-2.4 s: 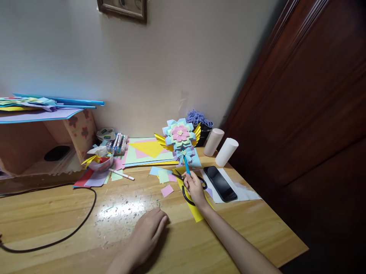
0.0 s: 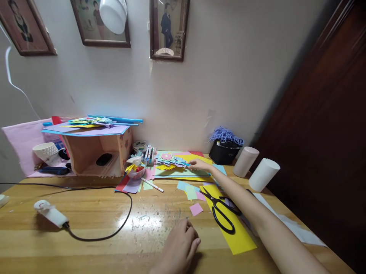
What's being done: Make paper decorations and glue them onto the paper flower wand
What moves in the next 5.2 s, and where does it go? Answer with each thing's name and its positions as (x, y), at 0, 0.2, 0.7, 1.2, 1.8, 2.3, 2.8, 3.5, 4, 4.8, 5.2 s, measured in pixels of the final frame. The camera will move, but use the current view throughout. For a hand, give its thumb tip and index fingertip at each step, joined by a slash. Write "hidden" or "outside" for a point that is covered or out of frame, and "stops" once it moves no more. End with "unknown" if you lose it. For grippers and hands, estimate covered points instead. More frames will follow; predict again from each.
light blue paper sheet: (220, 170) (220, 170) (220, 170) (220, 170) (227, 177) (226, 179) (213, 195) (189, 225) (181, 232) stops
left hand: (197, 239)/(199, 243) (198, 238)/(199, 242) (198, 239)/(199, 244) (199, 238)/(201, 244) (200, 236)/(201, 243) (199, 236)/(201, 243) (198, 234)/(200, 243) (172, 219)/(176, 215) (176, 235)/(179, 215) (175, 236)/(181, 220) (171, 230)/(178, 220)
right hand: (189, 168)/(187, 168) (187, 167)/(186, 166) (188, 166)/(187, 165) (218, 165)/(220, 164) (226, 170)/(228, 169) (223, 170)/(224, 167) unknown

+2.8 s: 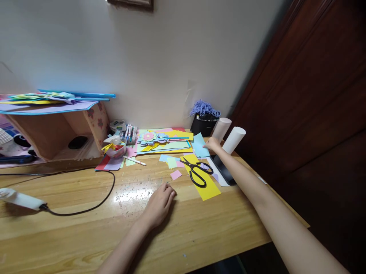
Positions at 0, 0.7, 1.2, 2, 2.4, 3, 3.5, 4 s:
light blue paper sheet: (186, 162) (165, 187) (160, 193) stops
black pen with green cap: hidden hidden hidden hidden hidden hidden (133, 133) (146, 172)
left hand: (173, 192)/(176, 198) (151, 185)/(156, 182) (155, 197)/(158, 181) (154, 197)/(160, 184) (151, 193)/(157, 185) (136, 180)/(141, 175) (132, 178)/(138, 173) (145, 178)/(155, 182)

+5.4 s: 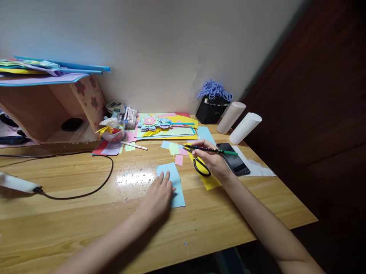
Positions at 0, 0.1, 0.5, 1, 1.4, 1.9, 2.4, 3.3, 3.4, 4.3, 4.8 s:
light blue paper sheet: (173, 183) (175, 188) (178, 195) stops
black pen with green cap: (212, 150) (201, 155) (188, 161) stops
left hand: (174, 188)/(169, 190) (177, 192)/(172, 194) (177, 187)/(172, 186) stops
right hand: (194, 151)/(193, 147) (185, 157)/(185, 154) (175, 167)/(175, 167) stops

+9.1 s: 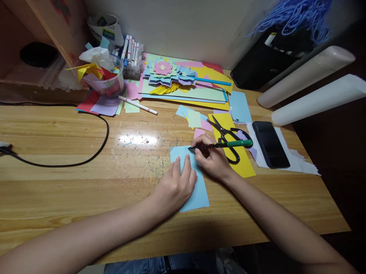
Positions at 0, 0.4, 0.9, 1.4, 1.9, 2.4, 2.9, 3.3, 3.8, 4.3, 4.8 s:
black pen with green cap: (220, 145) (220, 146) (219, 145) (220, 144) (220, 144) (220, 142) (219, 143) (224, 141) (224, 154) stops
left hand: (193, 178)/(187, 172) (193, 177)/(188, 171) (192, 178)/(188, 170) (192, 178)/(187, 172) (192, 177)/(188, 171) (192, 177)/(187, 171) (194, 178)/(188, 171) (194, 178)/(188, 172) (196, 176)/(188, 172) (195, 174)/(191, 167) (195, 174)/(192, 166)
right hand: (196, 150)/(194, 149) (196, 151)/(193, 150) (195, 153)/(193, 152) (196, 151)/(194, 150) (196, 151)/(194, 150) (197, 151)/(195, 151) (197, 150)/(194, 150) (198, 147)/(196, 148) (197, 143)/(199, 138) (194, 151)/(196, 150) (194, 153)/(195, 151)

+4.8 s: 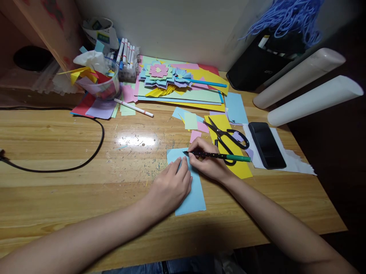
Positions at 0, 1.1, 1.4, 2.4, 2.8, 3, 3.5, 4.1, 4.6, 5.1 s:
black pen with green cap: (217, 155) (217, 154) (216, 154) (218, 152) (217, 153) (218, 154) (217, 153) (217, 153) (223, 146) (216, 146)
right hand: (190, 155)/(191, 154) (190, 154)/(192, 153) (190, 154)/(192, 153) (190, 153)/(193, 154) (190, 153)/(193, 154) (191, 153)/(193, 154) (190, 153)/(192, 153) (190, 153)/(192, 153) (192, 144)/(196, 147) (188, 149)/(193, 155)

